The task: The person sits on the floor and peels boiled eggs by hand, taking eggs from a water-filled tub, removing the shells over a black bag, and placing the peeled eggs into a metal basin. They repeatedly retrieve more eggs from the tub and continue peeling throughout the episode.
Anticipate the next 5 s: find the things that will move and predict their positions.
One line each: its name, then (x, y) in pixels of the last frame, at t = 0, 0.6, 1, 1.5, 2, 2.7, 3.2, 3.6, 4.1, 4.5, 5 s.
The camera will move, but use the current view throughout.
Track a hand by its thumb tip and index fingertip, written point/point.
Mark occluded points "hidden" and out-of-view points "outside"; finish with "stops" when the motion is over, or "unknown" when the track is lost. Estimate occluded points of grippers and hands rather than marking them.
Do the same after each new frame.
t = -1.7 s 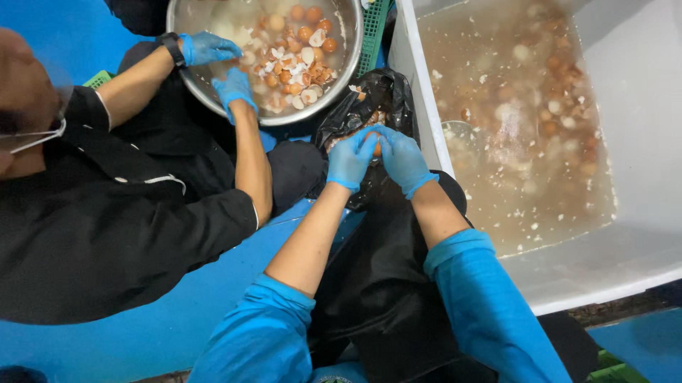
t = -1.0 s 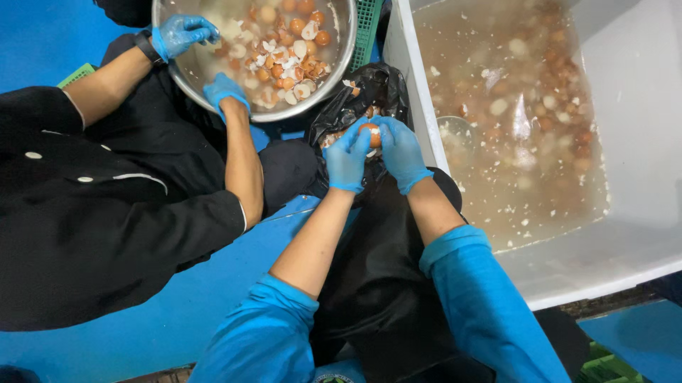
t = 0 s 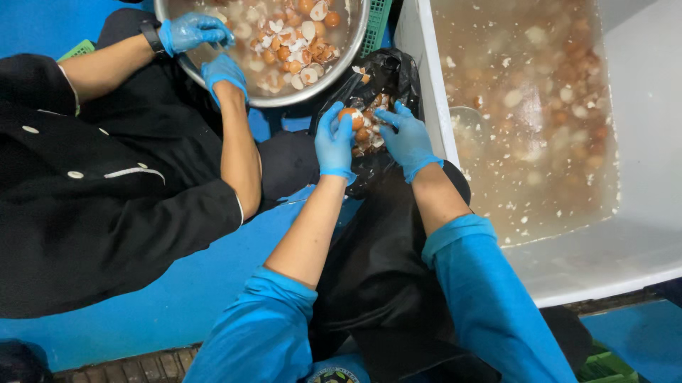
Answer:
boiled egg: (351, 120) (366, 120) (370, 122) (378, 124) (379, 126) (381, 126) (370, 127) (373, 126) (376, 129) (365, 122) (380, 130)
left hand: (348, 119)/(340, 105) (362, 128)/(358, 106) (373, 124)/(368, 107) (376, 125)/(372, 109) (378, 127)/(375, 109) (372, 126)/(374, 111) (360, 127)/(365, 113) (366, 131)/(367, 111) (373, 132)/(371, 114) (362, 129)/(357, 109) (375, 131)/(376, 120)
right hand: (381, 125)/(381, 106) (381, 121)/(379, 105) (380, 121)/(378, 108) (389, 116)/(383, 109) (392, 118)/(386, 111) (399, 121)/(394, 113) (398, 125)/(391, 112) (387, 130)/(390, 116) (392, 125)/(393, 117) (386, 128)/(387, 121) (382, 127)/(381, 115)

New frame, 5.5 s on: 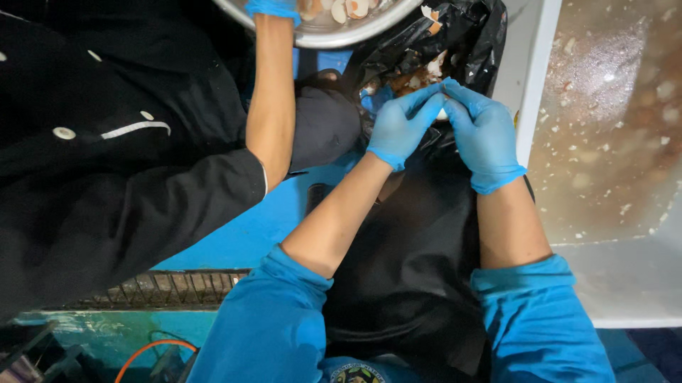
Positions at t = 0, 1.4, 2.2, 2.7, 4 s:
boiled egg: (440, 107) (427, 94) (432, 97) (424, 94) (436, 99)
left hand: (439, 102)/(440, 88) (427, 101)/(422, 71) (433, 105)/(427, 76) (419, 98)/(416, 72) (431, 104)/(424, 81)
right hand: (448, 104)/(448, 85) (462, 97)/(458, 101) (447, 107)/(460, 105) (458, 103)/(461, 95) (459, 97)/(458, 79)

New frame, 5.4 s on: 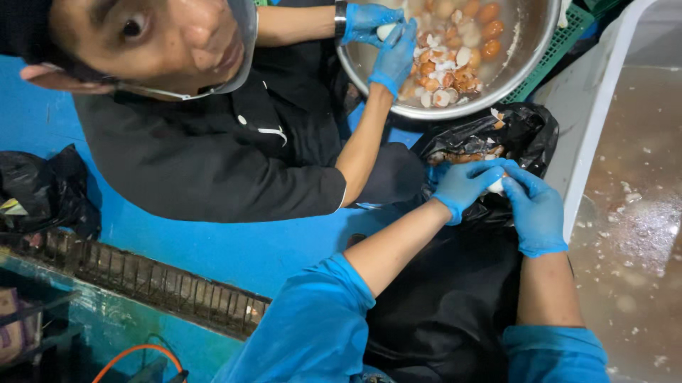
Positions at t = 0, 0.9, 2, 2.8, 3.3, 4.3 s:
boiled egg: (494, 182) (482, 173) (495, 178) (493, 173) (499, 181) (502, 173)
left hand: (503, 168)/(509, 163) (477, 167)/(487, 153) (490, 173)/(497, 162) (492, 177)/(492, 159) (493, 176)/(498, 163) (487, 185)/(492, 161)

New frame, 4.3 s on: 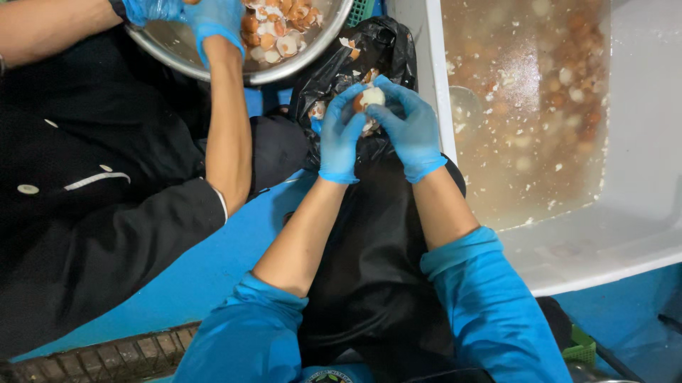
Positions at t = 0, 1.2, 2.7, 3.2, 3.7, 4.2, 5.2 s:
boiled egg: (370, 101) (372, 105) (355, 102) (360, 106) (366, 106) (369, 111) (349, 102)
left hand: (362, 118)/(357, 92) (359, 113)/(357, 89) (336, 105)/(348, 85) (350, 108)/(354, 91) (369, 118)/(360, 95) (381, 125)/(364, 92) (339, 112)/(340, 88)
right hand: (373, 110)/(380, 84) (379, 104)/(376, 85) (377, 101)/(376, 100) (373, 108)/(370, 90) (380, 100)/(373, 89) (382, 102)/(372, 98) (379, 107)/(376, 101)

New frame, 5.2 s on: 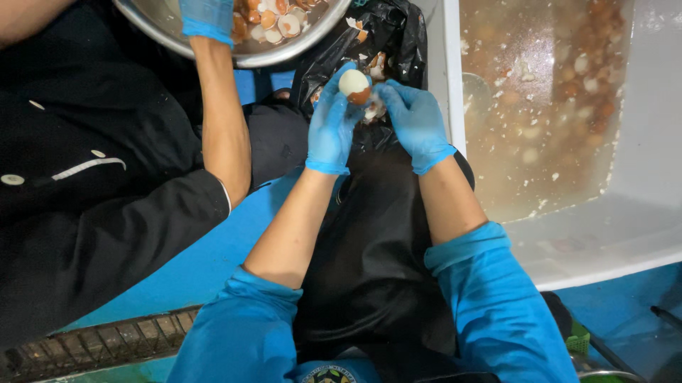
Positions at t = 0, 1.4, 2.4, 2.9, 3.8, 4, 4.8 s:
boiled egg: (355, 87) (383, 99) (395, 115) (399, 120) (377, 113) (379, 117) (374, 120)
left hand: (344, 97)/(345, 72) (370, 102)/(374, 88) (392, 111)/(392, 86) (393, 116)/(396, 93) (382, 117)/(379, 96) (381, 113)/(379, 96) (356, 110)/(367, 100)
right hand: (386, 93)/(383, 87) (386, 96)/(384, 73) (409, 101)/(399, 89) (417, 92)/(410, 92) (390, 112)/(388, 88) (388, 109)/(387, 87) (404, 101)/(395, 86)

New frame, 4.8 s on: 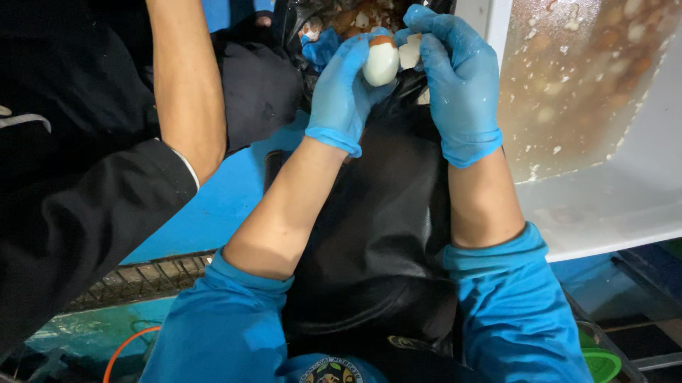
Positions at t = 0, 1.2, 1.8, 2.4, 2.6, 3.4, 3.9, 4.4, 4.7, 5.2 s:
boiled egg: (380, 61) (397, 58) (395, 58) (380, 50) (371, 54) (372, 53) (359, 54) (370, 65) (374, 71) (377, 68)
left hand: (360, 45)/(374, 32) (410, 81)/(372, 13) (404, 72)/(387, 23) (362, 55)/(370, 22) (349, 52)/(369, 25) (370, 57)/(367, 20) (334, 44)/(356, 23) (342, 44)/(372, 45) (351, 47)/(381, 53) (356, 46)/(392, 30)
right hand: (425, 39)/(416, 16) (410, 48)/(409, 19) (420, 37)/(411, 22) (437, 31)/(423, 17) (433, 29)/(419, 16) (406, 52)/(411, 21) (424, 42)/(425, 22) (378, 83)/(389, 25) (387, 65)/(387, 30) (427, 29)/(419, 28)

